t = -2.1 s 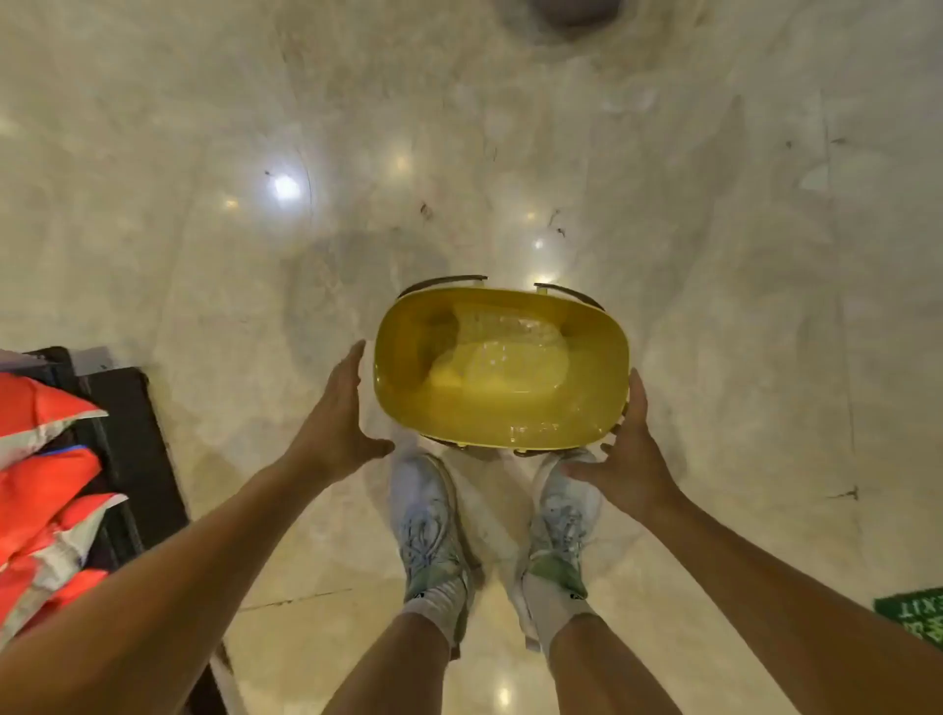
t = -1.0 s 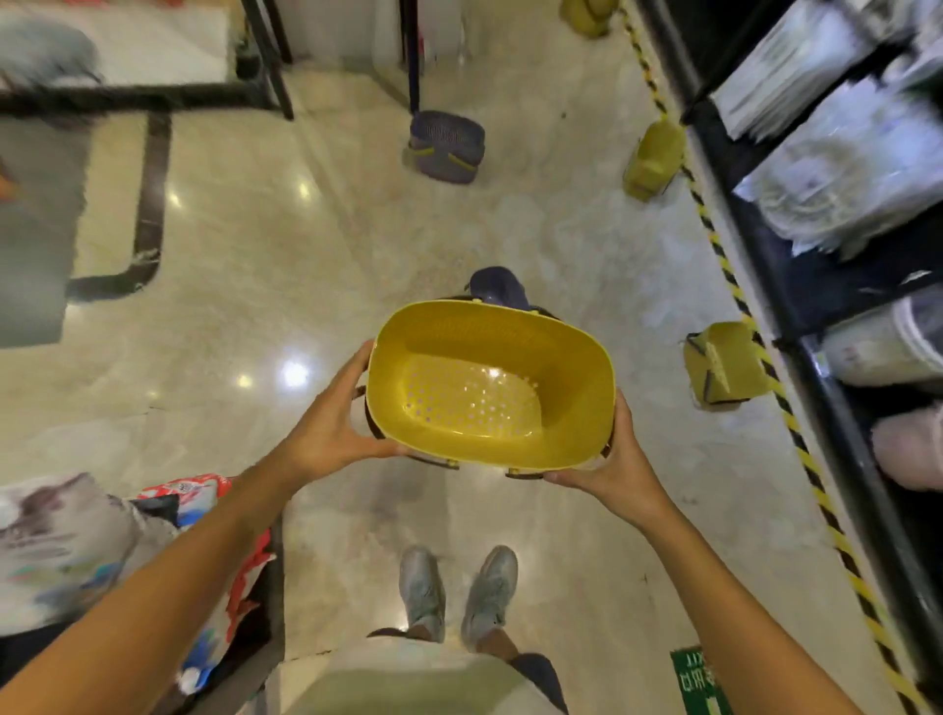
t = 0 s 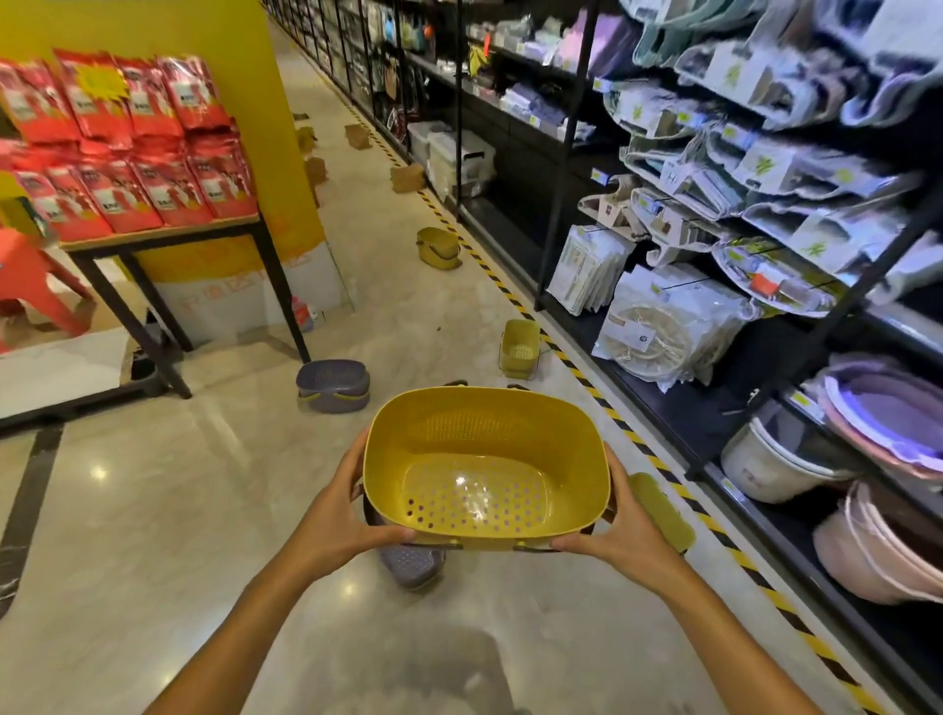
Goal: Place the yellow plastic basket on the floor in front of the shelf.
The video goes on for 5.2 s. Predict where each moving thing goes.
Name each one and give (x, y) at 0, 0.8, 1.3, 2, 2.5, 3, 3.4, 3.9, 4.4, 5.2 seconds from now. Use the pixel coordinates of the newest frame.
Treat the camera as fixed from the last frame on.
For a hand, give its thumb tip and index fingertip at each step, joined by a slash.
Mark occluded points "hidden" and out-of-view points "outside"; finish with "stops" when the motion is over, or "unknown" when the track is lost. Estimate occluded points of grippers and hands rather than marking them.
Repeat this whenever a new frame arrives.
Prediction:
yellow oval plastic basket: (486, 463) (481, 268) (440, 201) (404, 145) (409, 127) (426, 118) (434, 127) (434, 161) (433, 214) (436, 242)
left hand: (415, 536)/(377, 425) (453, 287)/(415, 247) (415, 212)/(387, 184) (384, 145)/(363, 123) (384, 118)/(376, 100) (405, 106)/(403, 92) (412, 111)/(416, 104) (413, 144)/(423, 140) (414, 200)/(422, 193) (422, 225)/(429, 218)
right hand: (552, 549)/(593, 438) (525, 285)/(539, 237) (471, 205)/(485, 175) (424, 143)/(440, 126) (418, 127)/(437, 115) (432, 114)/(452, 105) (433, 110)/(451, 114) (427, 146)/(448, 145) (433, 203)/(452, 200) (436, 229)/(454, 232)

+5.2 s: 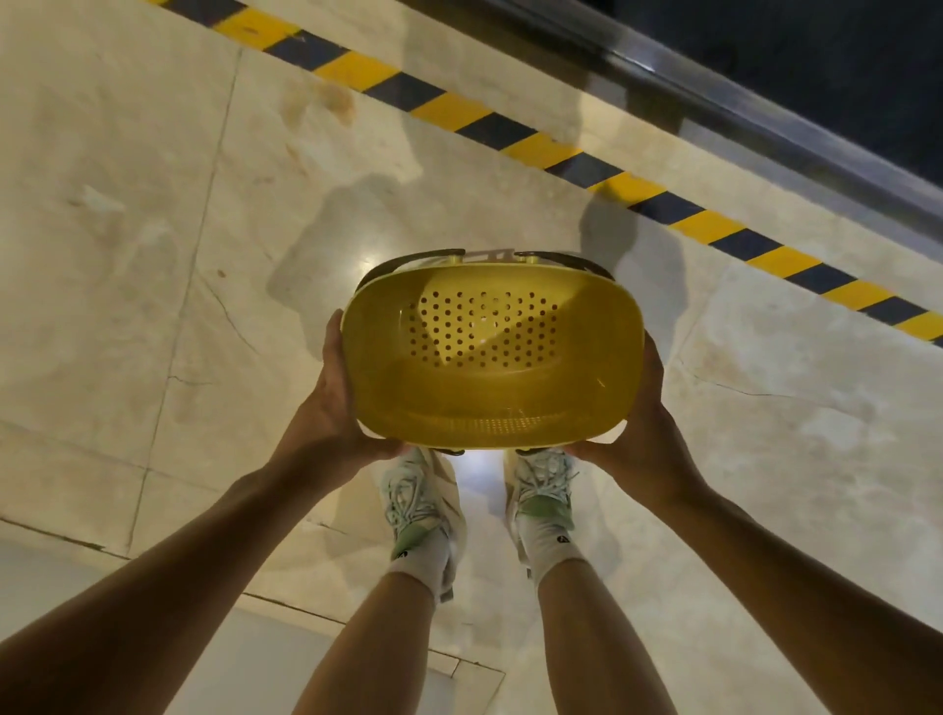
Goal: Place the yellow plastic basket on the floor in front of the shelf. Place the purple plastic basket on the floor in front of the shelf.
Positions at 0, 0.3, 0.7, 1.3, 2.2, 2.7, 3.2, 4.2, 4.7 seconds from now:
yellow oval plastic basket: (492, 354) (565, 297) (584, 289) (598, 309) stops
left hand: (425, 432)/(350, 304) (475, 349)/(439, 193) (475, 347)/(462, 214) unknown
right hand: (548, 420)/(619, 320) (605, 391)/(701, 308) (643, 406)/(754, 308) unknown

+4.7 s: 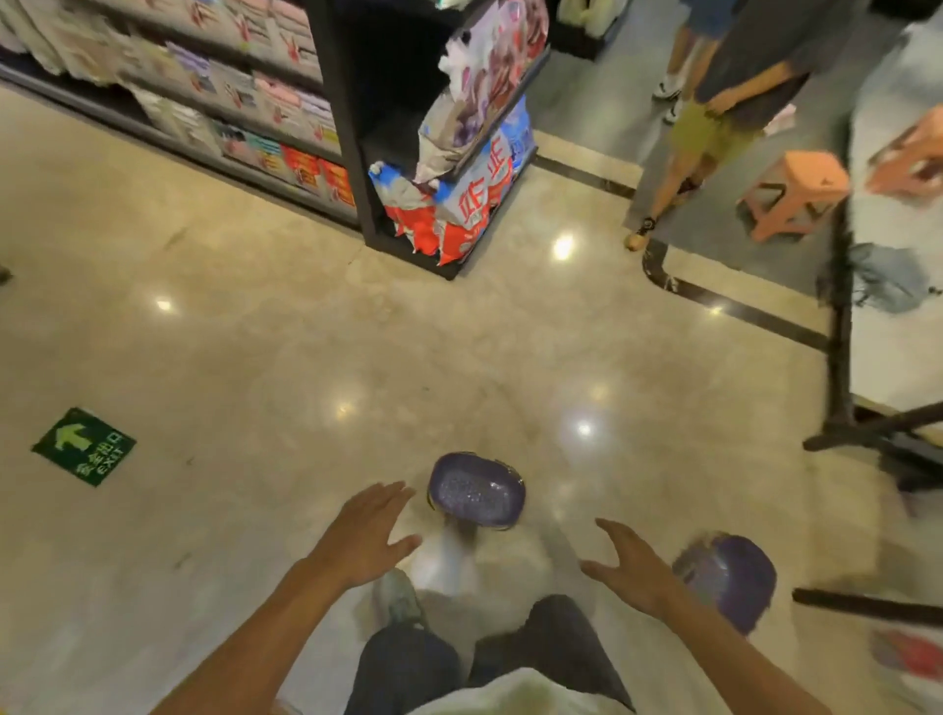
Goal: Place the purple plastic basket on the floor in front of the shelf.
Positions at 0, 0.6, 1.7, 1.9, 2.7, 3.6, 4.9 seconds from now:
purple plastic basket: (476, 491) (476, 491) (490, 452) (499, 424) (532, 498) outside hidden
left hand: (420, 530)/(409, 480) (430, 495)/(424, 465) (453, 463)/(453, 420) (452, 439)/(452, 386) (424, 508)/(464, 393) outside unknown
right hand: (579, 560)/(599, 518) (516, 523)/(540, 496) (511, 489)/(544, 456) (524, 467)/(567, 430) (536, 624)/(665, 566) outside unknown

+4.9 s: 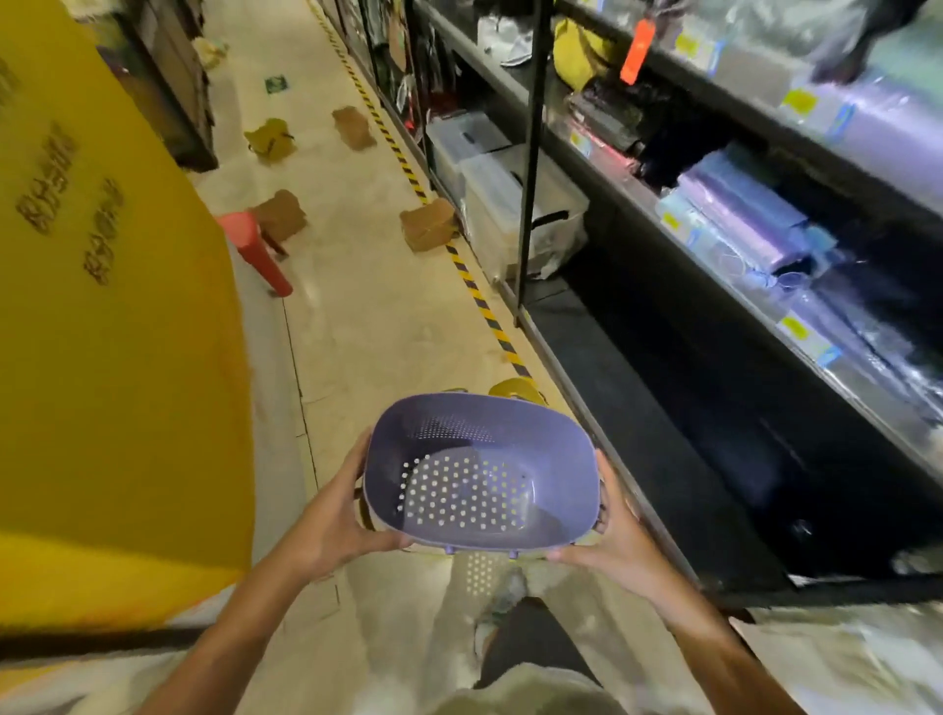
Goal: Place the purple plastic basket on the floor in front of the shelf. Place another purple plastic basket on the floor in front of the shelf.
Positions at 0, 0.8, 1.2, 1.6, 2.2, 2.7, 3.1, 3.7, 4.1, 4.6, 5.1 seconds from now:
purple plastic basket: (482, 472) (534, 272) (543, 295) (536, 373) (526, 404) stops
left hand: (417, 543)/(379, 421) (482, 270)/(503, 223) (510, 281)/(542, 243) (501, 359)/(528, 336) (495, 390)/(516, 367) (493, 387)/(521, 361) (497, 360)/(528, 349) (511, 280)/(545, 299) (529, 417)/(586, 434) outside outside
right hand: (544, 559)/(587, 445) (529, 322)/(598, 299) (535, 332)/(582, 338) (520, 406)/(569, 414) (511, 433)/(553, 428) (522, 430)/(563, 435) (523, 411)/(554, 415) (509, 388)/(543, 405) (459, 553)/(493, 603) outside outside

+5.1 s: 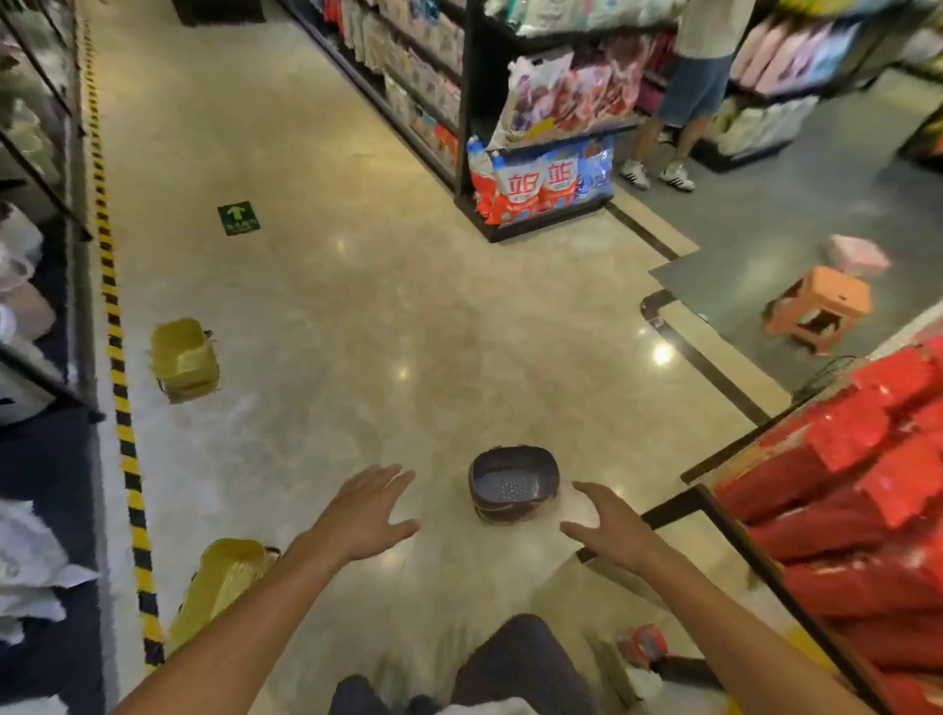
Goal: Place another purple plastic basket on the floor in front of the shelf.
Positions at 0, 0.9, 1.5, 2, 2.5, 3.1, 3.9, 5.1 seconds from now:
purple plastic basket: (513, 482) (513, 482) (518, 477) (508, 438) (480, 337) (316, 462) outside hidden
left hand: (422, 514)/(410, 463) (491, 454)/(479, 430) (497, 498)/(481, 467) (488, 458)/(467, 425) (465, 373)/(417, 334) (340, 551)/(200, 549) outside unknown
right hand: (561, 526)/(572, 486) (565, 461)/(577, 438) (546, 503)/(559, 473) (534, 460)/(550, 429) (530, 344)/(527, 294) (405, 439)/(357, 356) outside unknown

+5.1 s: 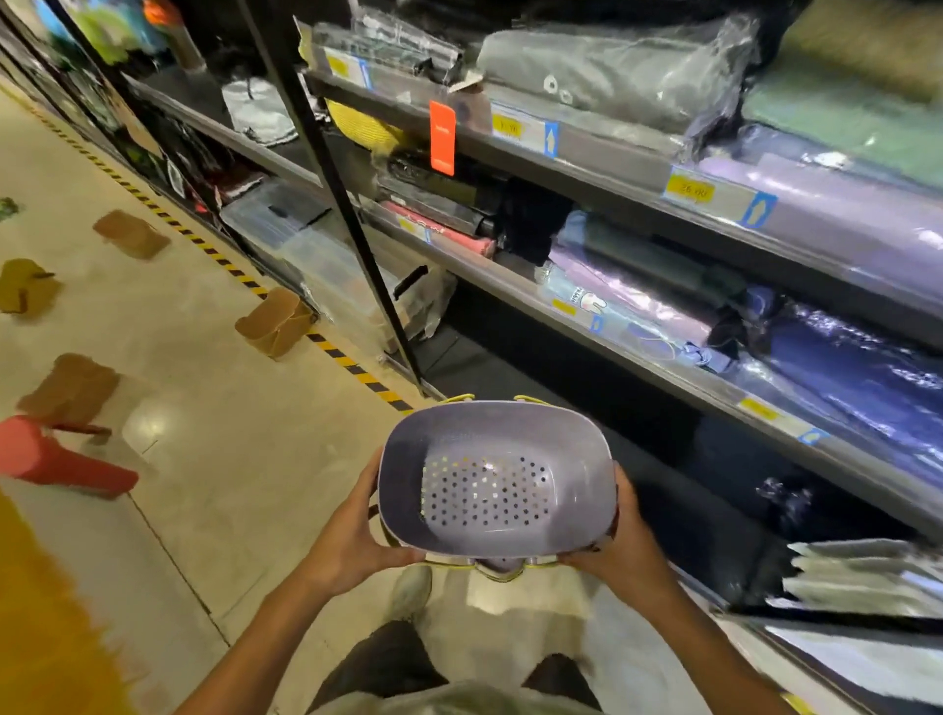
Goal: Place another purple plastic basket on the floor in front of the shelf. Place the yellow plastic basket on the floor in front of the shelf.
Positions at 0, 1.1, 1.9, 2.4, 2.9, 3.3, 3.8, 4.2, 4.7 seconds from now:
purple plastic basket: (497, 479) (490, 525) (485, 531) (491, 525) (491, 525) (491, 525) (491, 525) hidden hidden
left hand: (435, 550)/(395, 440) (430, 505)/(446, 452) (427, 520)/(447, 472) (425, 500)/(442, 468) (398, 462)/(426, 422) (462, 515)/(504, 479) outside outside unknown
right hand: (555, 559)/(600, 460) (482, 540)/(538, 530) (478, 549)/(520, 539) (492, 540)/(507, 530) (497, 559)/(531, 538) (550, 661)/(603, 644) outside unknown

